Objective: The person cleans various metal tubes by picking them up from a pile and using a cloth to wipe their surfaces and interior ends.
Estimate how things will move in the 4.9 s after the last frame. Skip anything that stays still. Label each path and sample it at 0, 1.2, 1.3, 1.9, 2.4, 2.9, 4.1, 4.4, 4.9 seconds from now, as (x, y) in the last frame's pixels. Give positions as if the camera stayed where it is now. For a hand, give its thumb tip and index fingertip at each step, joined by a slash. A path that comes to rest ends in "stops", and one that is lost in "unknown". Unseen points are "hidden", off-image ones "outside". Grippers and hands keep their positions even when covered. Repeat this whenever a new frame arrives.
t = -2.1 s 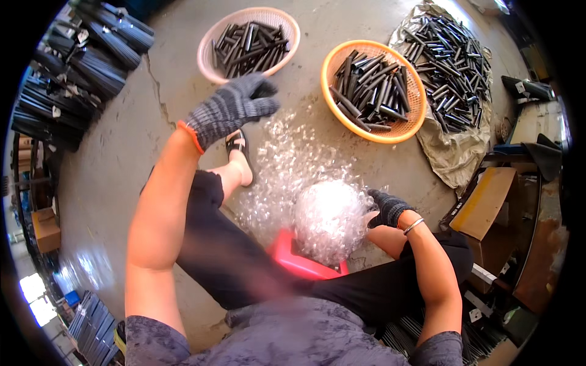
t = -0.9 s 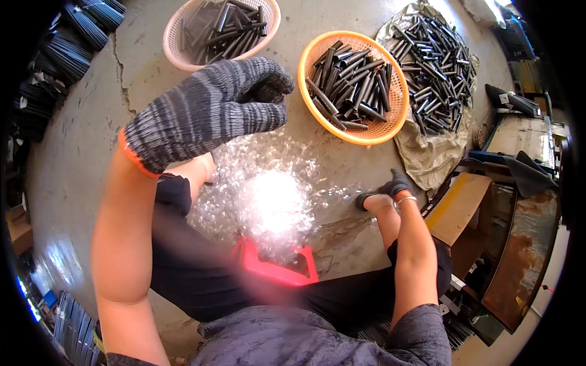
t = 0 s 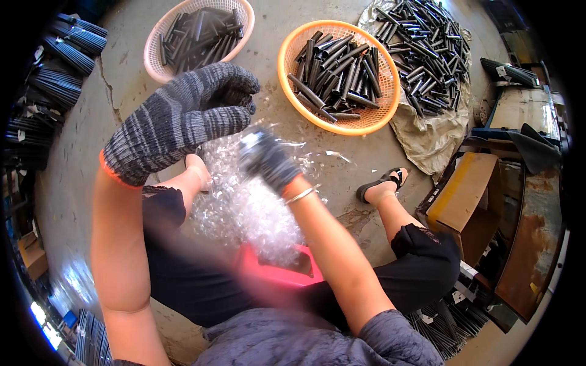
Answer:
black metal tube: (363, 100) (363, 100) (363, 100) (363, 100) (363, 100) (363, 100) (365, 100) (369, 106) (275, 93)
left hand: (236, 121)/(253, 86) (230, 136)/(246, 100) (229, 136)/(245, 100) (227, 140)/(242, 102) (241, 143)/(252, 107) (239, 143)/(248, 108) (250, 152)/(255, 116) (247, 150)/(254, 113) (258, 104)/(253, 80)
right hand: (251, 133)/(249, 137) (357, 188)/(361, 188) (346, 188)/(352, 189) (368, 160)/(372, 159) (322, 137)/(328, 130) (310, 160)/(306, 145) (353, 101)/(356, 99) (351, 108)/(355, 107) (288, 142)/(279, 130)

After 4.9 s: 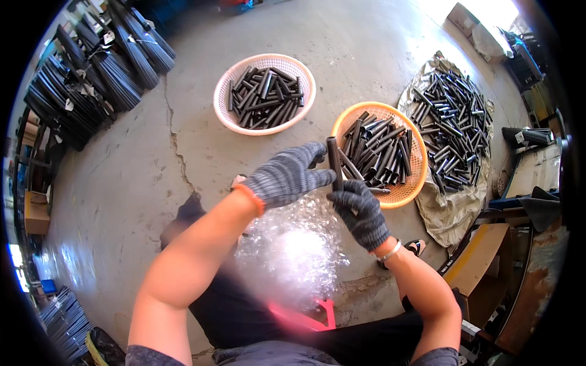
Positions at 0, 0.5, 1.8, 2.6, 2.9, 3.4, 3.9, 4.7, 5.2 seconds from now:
black metal tube: (335, 167) (352, 219) (359, 236) (289, 216) (281, 237) (287, 249) (304, 238) (300, 234) (311, 247)
left hand: (326, 174)/(323, 155) (342, 215)/(351, 201) (328, 240)/(344, 227) (313, 218)/(325, 196) (318, 222)/(334, 210) (333, 232)/(333, 228) (319, 243)/(321, 237) (311, 237)/(318, 223) (323, 253)/(328, 242)
right hand: (337, 206)/(333, 196) (370, 224)/(372, 208) (404, 212)/(405, 210) (332, 211)/(332, 184) (324, 217)/(322, 209) (327, 227)/(322, 210) (307, 249)/(307, 223) (352, 255)/(357, 245) (347, 255)/(353, 249)

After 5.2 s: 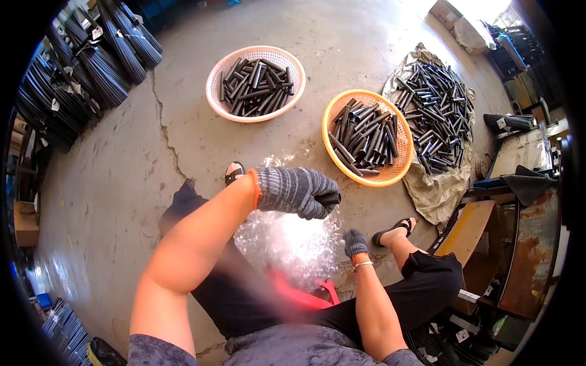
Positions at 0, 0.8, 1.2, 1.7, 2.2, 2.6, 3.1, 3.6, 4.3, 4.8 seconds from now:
black metal tube: (322, 199) (315, 205) (317, 210) (326, 208) (324, 202) (324, 203) (317, 204) (318, 208) (324, 201) (323, 203)
left hand: (324, 218)/(325, 210) (315, 221)/(322, 212) (316, 226)/(322, 220) (318, 218)/(329, 207) (312, 214)/(319, 209) (311, 213)/(318, 208) (304, 216)/(309, 209) (311, 228)/(316, 217) (310, 216)/(316, 206) (309, 226)/(314, 219)
right hand: (337, 233)/(342, 226) (314, 214)/(312, 202) (306, 224)/(307, 207) (322, 221)/(319, 217) (327, 226)/(331, 219) (332, 226)/(334, 221) (323, 220)/(332, 200) (304, 218)/(312, 194) (323, 205)/(324, 194) (304, 216)/(306, 205)

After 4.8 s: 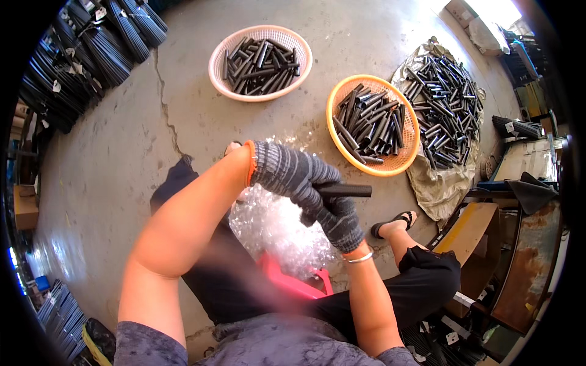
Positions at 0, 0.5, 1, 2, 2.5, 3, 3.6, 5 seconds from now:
black metal tube: (337, 190) (344, 176) (340, 179) (345, 182) (340, 179) (346, 175) (346, 142) (284, 69)
left hand: (320, 212)/(326, 206) (323, 191)/(330, 180) (317, 193)/(322, 182) (319, 207)/(339, 189) (309, 202)/(319, 186) (314, 197)/(327, 185) (327, 174)/(336, 159) (303, 76)/(302, 74)
right hand: (315, 202)/(318, 190) (348, 204)/(348, 199) (353, 202)/(353, 199) (311, 199)/(312, 186) (303, 198)/(315, 170) (304, 202)/(317, 156) (317, 175)/(313, 173) (318, 148)/(345, 106)

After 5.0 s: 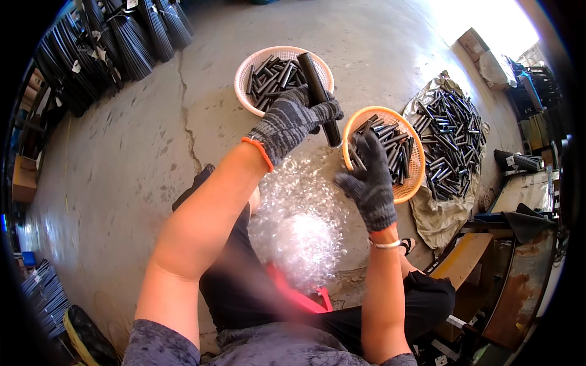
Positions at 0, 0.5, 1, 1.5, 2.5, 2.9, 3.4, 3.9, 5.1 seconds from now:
black metal tube: hidden hidden hidden hidden hidden hidden hidden (380, 133) (386, 173)
left hand: (337, 109)/(334, 105) (335, 101)/(329, 97) (340, 108)/(337, 103) (337, 100)/(333, 97) (338, 135)/(335, 118) (341, 159)/(343, 139) (352, 182)/(352, 163) (340, 178)/(342, 156) (383, 185)/(389, 170)
right hand: (338, 173)/(365, 137) (355, 247)/(359, 246) (344, 170)/(338, 174) (354, 160)/(372, 134) (321, 190)/(321, 190) (360, 225)/(359, 222) (392, 175)/(394, 168) (377, 135)/(383, 134) (390, 212)/(389, 201)

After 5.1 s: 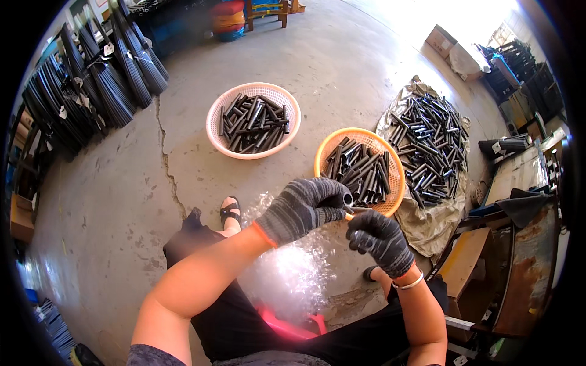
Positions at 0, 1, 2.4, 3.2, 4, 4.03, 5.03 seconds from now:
black metal tube: (342, 199) (365, 223) (358, 212) (364, 215) (364, 216) (365, 216) (351, 232)
left hand: (341, 213)/(345, 196) (362, 242)/(370, 224) (358, 222)/(365, 202) (365, 232)/(372, 209) (366, 234)/(371, 216) (366, 235)/(371, 218) (352, 252)/(367, 232)
right hand: (354, 237)/(353, 226) (380, 214)/(382, 216) (360, 231)/(367, 223) (383, 217)/(389, 214) (376, 226)/(382, 218) (376, 227)/(383, 219) (388, 227)/(394, 219)

